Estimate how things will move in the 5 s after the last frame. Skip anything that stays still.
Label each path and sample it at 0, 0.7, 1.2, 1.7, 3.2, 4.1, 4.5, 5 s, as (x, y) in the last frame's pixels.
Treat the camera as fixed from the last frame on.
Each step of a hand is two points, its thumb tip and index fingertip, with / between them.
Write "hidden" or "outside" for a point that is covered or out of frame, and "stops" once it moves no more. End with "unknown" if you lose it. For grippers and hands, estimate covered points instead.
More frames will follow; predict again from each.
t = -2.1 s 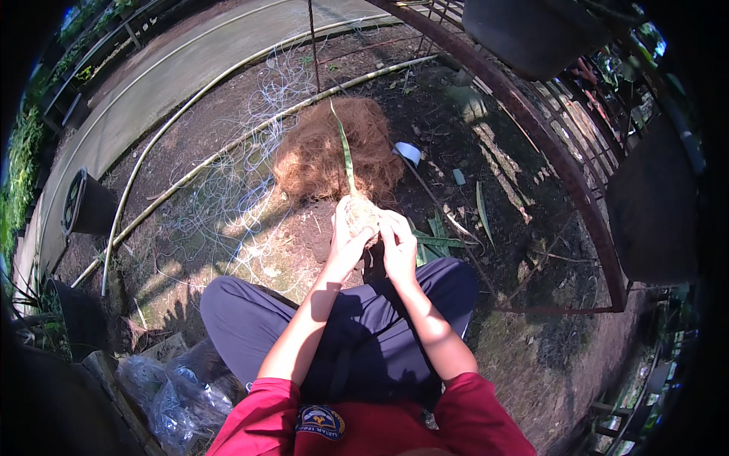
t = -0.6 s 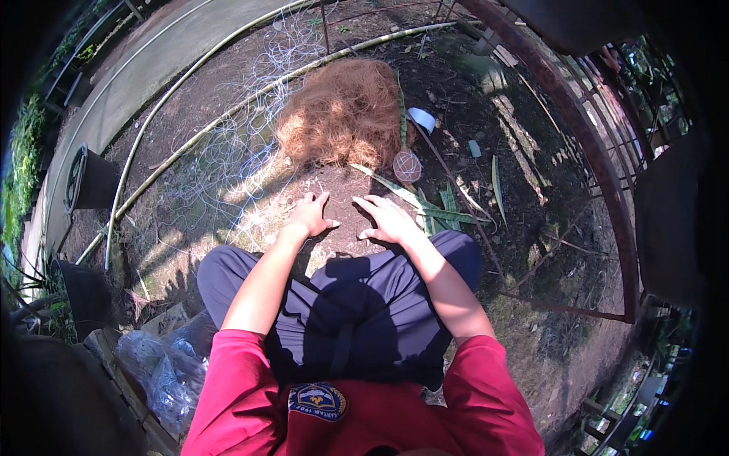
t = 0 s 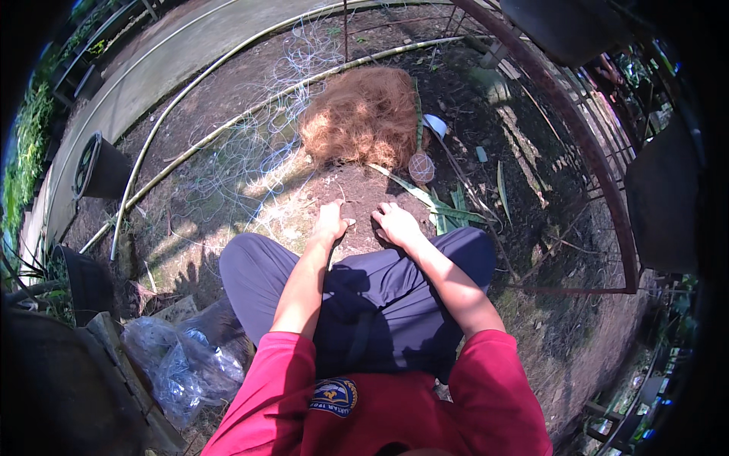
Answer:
clump of dark soil: hidden (376, 209) (373, 221) (366, 207) (369, 212) (357, 211) (363, 213) (357, 209)
left hand: (353, 221)/(342, 203) (370, 194)/(371, 191) (370, 195)/(374, 197) (358, 188)/(363, 192) (368, 202)/(372, 201) (355, 193)/(360, 195) (371, 219)/(376, 207) (354, 189)/(363, 192)
right hand: (379, 233)/(375, 214) (377, 201)/(378, 195) (367, 211)/(375, 199) (364, 208)/(366, 195) (364, 214)/(371, 191) (354, 214)/(359, 188) (363, 210)/(364, 196) (359, 211)/(356, 194)

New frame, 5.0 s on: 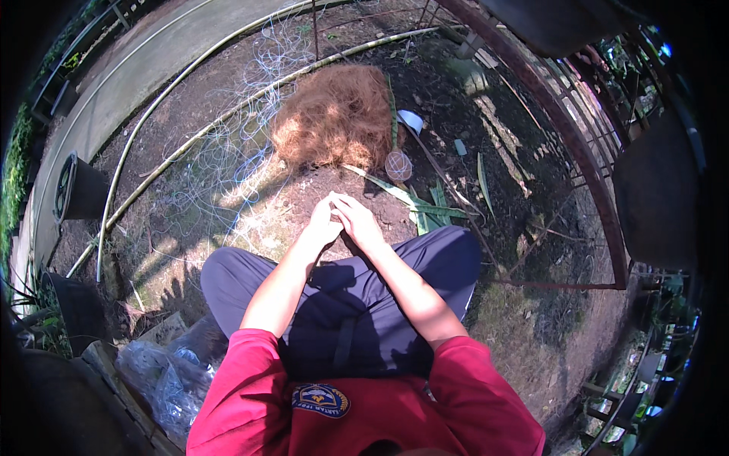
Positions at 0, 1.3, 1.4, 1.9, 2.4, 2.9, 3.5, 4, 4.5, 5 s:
clump of dark soil: (335, 213) (348, 211) (344, 209) (347, 213) (344, 214) (340, 207) (341, 206) (350, 216) (349, 209) (353, 213)
left hand: (331, 193)/(340, 195) (345, 198)/(352, 200) (341, 196)/(348, 197) (341, 200)/(349, 200) (344, 198)/(351, 199) (341, 201)/(341, 192) (336, 196)/(341, 192) (346, 199)/(349, 200) (340, 190)/(349, 195) (352, 197)/(361, 205)
right hand: (337, 216)/(332, 199) (339, 216)/(340, 191) (338, 216)/(338, 189) (336, 220)/(337, 195) (338, 213)/(337, 193) (337, 212)/(337, 184) (336, 215)/(338, 190) (345, 214)/(349, 203) (343, 214)/(349, 188) (345, 211)/(349, 194)

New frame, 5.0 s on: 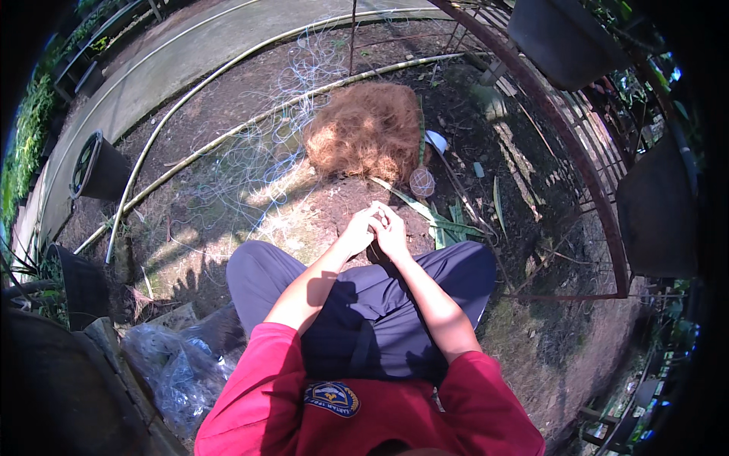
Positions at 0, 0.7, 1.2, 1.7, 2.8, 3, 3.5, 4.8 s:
clump of dark soil: (376, 222) (364, 221) (363, 220) (364, 226) (365, 228) (366, 227) (359, 222) (374, 227)
snake plant leaf cutting: (407, 199) (407, 199) (407, 199) (407, 199) (407, 199) (412, 199) (417, 189) (413, 179)
left hand: (376, 207)/(384, 215) (358, 201)/(365, 204) (364, 199)/(368, 211) (368, 205)/(369, 216) (361, 205)/(369, 219) (365, 205)/(372, 220) (353, 199)/(362, 212) (390, 221)/(381, 229)
right hand: (369, 220)/(373, 203) (361, 230)/(362, 209) (394, 210)/(398, 196) (431, 221)/(433, 214) (425, 196)/(426, 190) (421, 208)/(423, 199) (435, 199)/(437, 196) (385, 201)/(378, 195)

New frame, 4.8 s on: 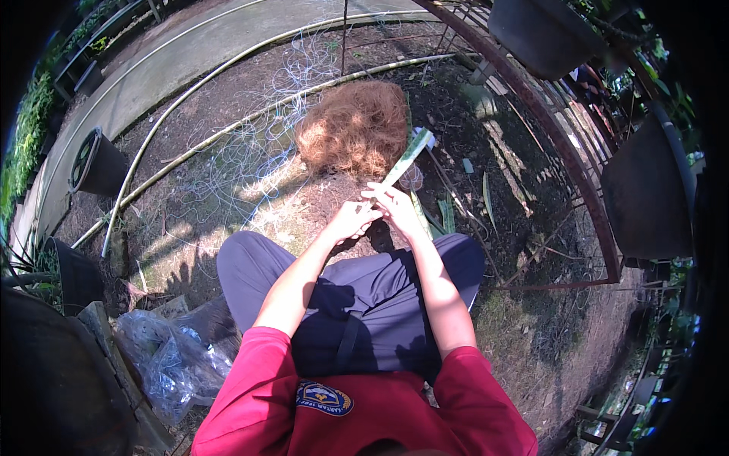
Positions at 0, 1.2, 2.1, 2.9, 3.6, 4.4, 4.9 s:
snake plant leaf cutting: (400, 166) (355, 159) (371, 165) (367, 162) (364, 151) (369, 157) (353, 155)
left hand: (381, 213)/(372, 221) (354, 202)/(357, 200) (363, 209)/(369, 210) (358, 202)/(365, 204) (363, 197)/(369, 197) (356, 192)/(363, 201) (348, 193)/(357, 194)
right hand: (376, 193)/(369, 188) (357, 228)/(356, 219) (371, 217)/(375, 201) (358, 225)/(360, 198) (355, 224)/(363, 193) (353, 213)/(356, 198) (353, 221)/(352, 206)

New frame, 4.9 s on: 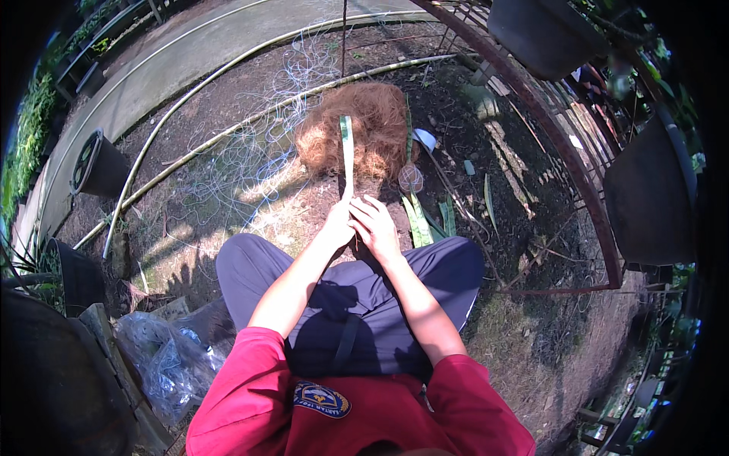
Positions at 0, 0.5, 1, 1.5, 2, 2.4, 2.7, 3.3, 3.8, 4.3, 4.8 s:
clump of dark soil: (353, 221) (361, 211) (354, 211) (352, 209) (350, 206) (354, 215) (364, 204) (359, 211) (357, 212) (341, 212) (342, 207)
snake plant leaf cutting: (347, 160) (342, 156) (338, 165) (337, 164) (339, 153) (333, 162) (329, 154) (331, 163) (328, 158) (326, 149) (315, 149)
left hand: (347, 195)/(356, 196) (349, 187)/(361, 189) (349, 189)/(354, 195) (352, 189)/(352, 195) (340, 178)/(351, 189) (348, 187)/(353, 193) (355, 194)/(359, 187) (351, 192)/(355, 193) (351, 185)/(348, 198) (344, 184)/(342, 200) (334, 181)/(345, 195)
right hand: (352, 224)/(350, 208) (356, 220)/(363, 195) (350, 222)/(352, 202) (355, 228)/(349, 215) (351, 224)/(352, 214) (355, 221)/(355, 206) (358, 216)/(369, 195) (355, 223)/(361, 201) (351, 228)/(347, 214) (387, 203)/(388, 195) (373, 211)/(378, 201)

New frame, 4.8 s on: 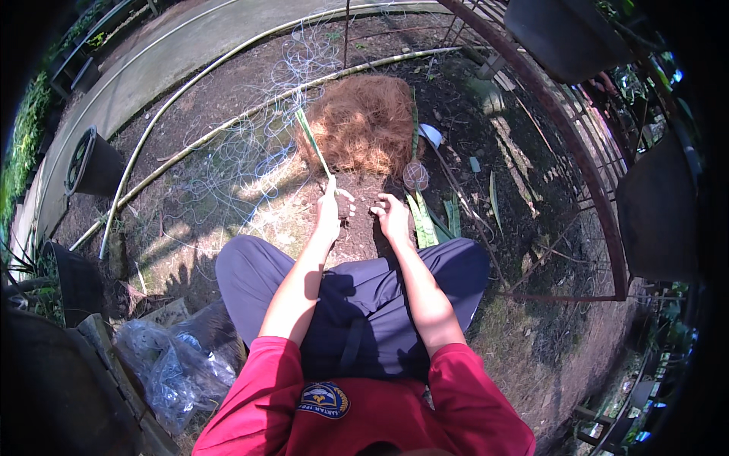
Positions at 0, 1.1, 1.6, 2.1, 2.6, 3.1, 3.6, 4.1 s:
clump of dark soil: (343, 206) (360, 208) (358, 209) (355, 208) (351, 206) stops
snake plant leaf cutting: (314, 146) (344, 148) (364, 147) (354, 148) (350, 144) (340, 145) (358, 144) (358, 145)
left hand: (335, 179)/(346, 194) (350, 185)/(365, 189) (349, 184)/(364, 195) (345, 182)/(354, 191) (343, 180)/(352, 188) (338, 183)/(349, 187) (346, 182)/(352, 187) (347, 184)/(356, 190)
right hand: (375, 209)/(380, 198) (367, 202)/(372, 189) (364, 209)/(364, 198) (351, 220)/(348, 201) (347, 221)/(353, 201) (352, 218)/(346, 204) (354, 216)/(355, 200) (354, 220)/(357, 209)

